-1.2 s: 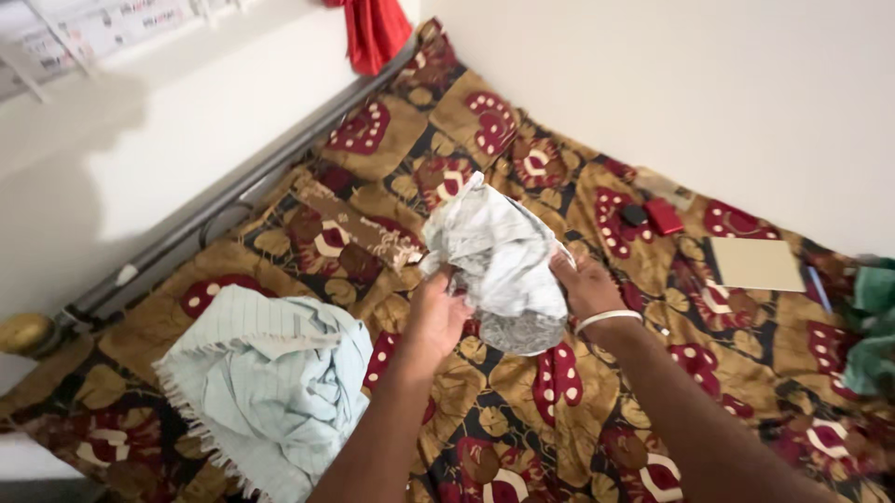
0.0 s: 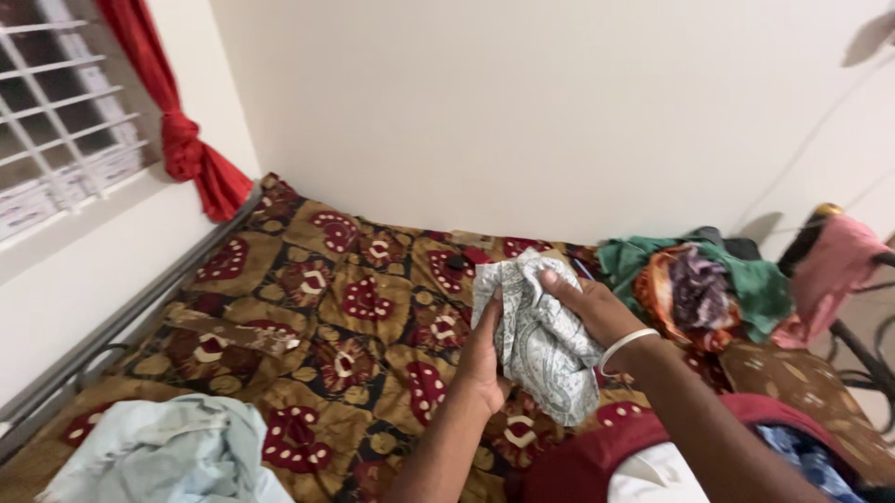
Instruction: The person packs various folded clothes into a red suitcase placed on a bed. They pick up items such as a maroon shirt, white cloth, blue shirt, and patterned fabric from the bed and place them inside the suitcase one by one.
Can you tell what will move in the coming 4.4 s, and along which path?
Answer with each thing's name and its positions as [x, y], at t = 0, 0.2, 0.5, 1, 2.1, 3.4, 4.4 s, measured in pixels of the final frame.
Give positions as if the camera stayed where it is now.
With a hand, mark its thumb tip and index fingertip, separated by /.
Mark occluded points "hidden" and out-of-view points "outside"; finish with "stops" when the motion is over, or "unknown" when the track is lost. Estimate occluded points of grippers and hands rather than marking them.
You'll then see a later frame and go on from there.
white and grey patterned cloth: [541, 335] [619, 367] [768, 412] outside [676, 491] outside hidden
left hand: [496, 293]/[523, 298] [559, 310]/[582, 308] [679, 343]/[676, 349] [669, 478]/[643, 493] outside/[610, 467] outside unknown
right hand: [547, 275]/[533, 294] [611, 308]/[615, 304] [737, 345]/[725, 320] [701, 481]/[690, 439] outside/[661, 460] outside unknown

